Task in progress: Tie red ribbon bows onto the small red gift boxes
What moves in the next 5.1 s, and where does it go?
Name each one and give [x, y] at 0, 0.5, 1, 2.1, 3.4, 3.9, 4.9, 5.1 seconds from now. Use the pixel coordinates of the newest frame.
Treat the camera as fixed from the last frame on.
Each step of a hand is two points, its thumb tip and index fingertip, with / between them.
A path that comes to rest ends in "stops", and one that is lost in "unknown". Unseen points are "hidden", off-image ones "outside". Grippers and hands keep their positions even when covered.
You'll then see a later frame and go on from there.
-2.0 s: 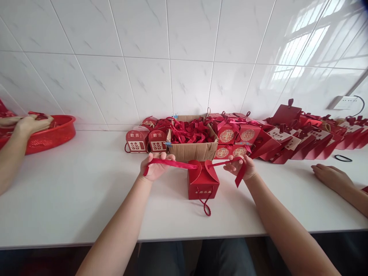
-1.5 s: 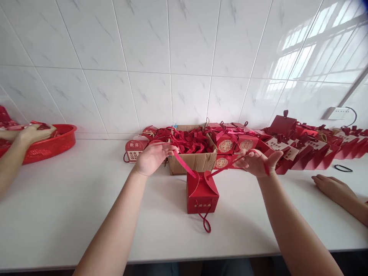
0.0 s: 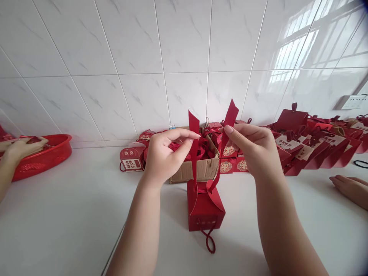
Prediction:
left hand: [192, 138]/[200, 138] [189, 133]/[193, 127] [195, 132]/[199, 129] [190, 131]/[195, 119] [184, 129]/[188, 117] [191, 133]/[192, 120] [202, 135]/[203, 123] [203, 135]/[203, 123]
right hand: [229, 127]/[226, 142] [221, 136]/[221, 147] [223, 132]/[218, 139] [228, 125]/[224, 132] [233, 123]/[229, 130] [229, 124]/[227, 133] [227, 124]/[225, 134] [227, 124]/[224, 134]

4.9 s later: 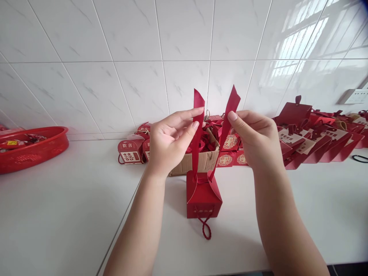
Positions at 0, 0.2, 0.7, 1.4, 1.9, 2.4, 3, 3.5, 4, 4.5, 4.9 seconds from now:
small red gift box with cord loop: [204, 197] [204, 197] [203, 197] [202, 199] [202, 199] [202, 199] [202, 199] [202, 199] [202, 199] [207, 209] [205, 208]
red satin ribbon: [195, 153] [195, 153] [195, 153] [196, 150] [216, 124] [212, 132] [216, 136] [211, 145] [209, 143] [205, 135] [205, 159]
left hand: [203, 125]/[205, 112] [205, 124]/[204, 111] [200, 123]/[202, 123] [204, 122]/[195, 106] [214, 125]/[204, 112] [214, 126]/[205, 123] [214, 130]/[212, 131] [205, 132]/[208, 147] [210, 135]/[200, 152] [198, 145]/[197, 136] [156, 170]/[163, 158]
right hand: [230, 113]/[227, 125] [231, 113]/[226, 125] [233, 114]/[229, 126] [227, 117]/[224, 116] [221, 124]/[214, 116] [216, 127]/[211, 125] [220, 125]/[212, 125] [220, 149]/[218, 152] [219, 141]/[210, 142] [231, 129]/[226, 130] [261, 160]/[259, 161]

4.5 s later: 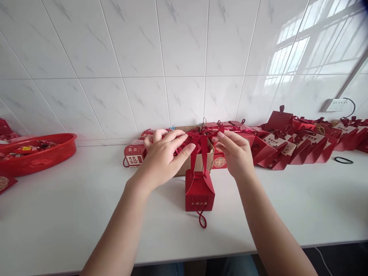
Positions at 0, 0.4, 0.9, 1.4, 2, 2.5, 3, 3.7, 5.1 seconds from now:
small red gift box with cord loop: [200, 192] [200, 197] [199, 195] [198, 195] [199, 194] [200, 195] [201, 195] [201, 198] [199, 206]
red satin ribbon: [199, 139] [200, 159] [199, 179] [198, 182] [199, 181] [199, 183] [199, 184] [206, 181] [203, 183]
left hand: [193, 146]/[193, 140] [160, 167]/[165, 158] [156, 185]/[152, 194] [193, 184]/[187, 169] [195, 185]/[194, 185] [183, 181]/[169, 188] [183, 185]/[171, 194] [179, 164]/[182, 171] [179, 176]/[175, 191]
right hand: [218, 134]/[214, 134] [245, 158]/[244, 159] [252, 180]/[254, 174] [206, 171]/[210, 179] [208, 179]/[221, 186] [212, 180]/[225, 186] [215, 184]/[223, 189] [217, 181]/[211, 183] [205, 178]/[202, 183]

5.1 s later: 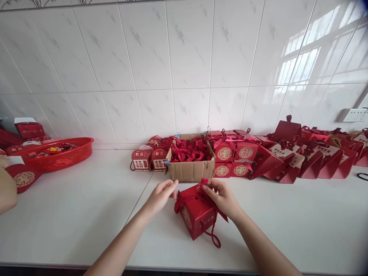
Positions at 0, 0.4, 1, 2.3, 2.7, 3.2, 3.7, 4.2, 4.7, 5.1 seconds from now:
small red gift box with cord loop: [197, 212] [201, 207] [200, 206] [203, 207] [204, 206] [202, 206] [204, 208] [203, 207] stops
red satin ribbon: [201, 190] [205, 189] [205, 189] [203, 187] [204, 189] [203, 190] [204, 185] [204, 183] [205, 184] [202, 186]
left hand: [179, 181]/[175, 196] [188, 187]/[185, 196] [184, 189]/[181, 195] [201, 181]/[200, 182] [186, 176]/[181, 168] [175, 192]/[177, 192] [209, 176]/[210, 174] [214, 167]/[209, 160] [203, 181]/[201, 182] [201, 187]/[198, 186]

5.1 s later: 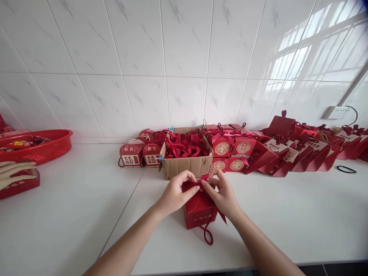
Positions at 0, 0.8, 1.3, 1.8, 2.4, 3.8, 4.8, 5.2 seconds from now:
small red gift box with cord loop: [200, 207] [198, 209] [198, 208] [198, 204] [194, 213] stops
red satin ribbon: [201, 185] [199, 187] [200, 190] [198, 185] [197, 194] [194, 201] stops
left hand: [199, 186]/[196, 184] [193, 187]/[197, 190] [193, 183]/[198, 189] [196, 187]/[196, 187] [191, 192]/[191, 193] [191, 195]/[191, 196] [194, 197]/[194, 201] [188, 195]/[191, 199]
right hand: [202, 181]/[209, 182] [200, 188]/[199, 190] [201, 187]/[199, 197] [201, 184]/[195, 189] [207, 186]/[207, 183] [206, 193]/[194, 202] [204, 195]/[191, 206] [204, 195]/[192, 206]

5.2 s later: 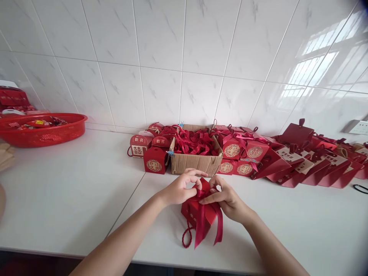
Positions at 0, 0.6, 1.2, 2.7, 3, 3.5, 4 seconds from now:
left hand: [196, 191]/[198, 196] [196, 193]/[198, 195] [196, 188]/[196, 193] [208, 190]/[191, 189] [209, 196]/[191, 190] [209, 190]/[191, 189] [209, 198]/[193, 194]
right hand: [212, 193]/[199, 202] [212, 192]/[199, 205] [212, 192]/[200, 204] [213, 187]/[215, 183] [214, 187]/[217, 183] [215, 186]/[213, 183] [219, 187]/[221, 186]

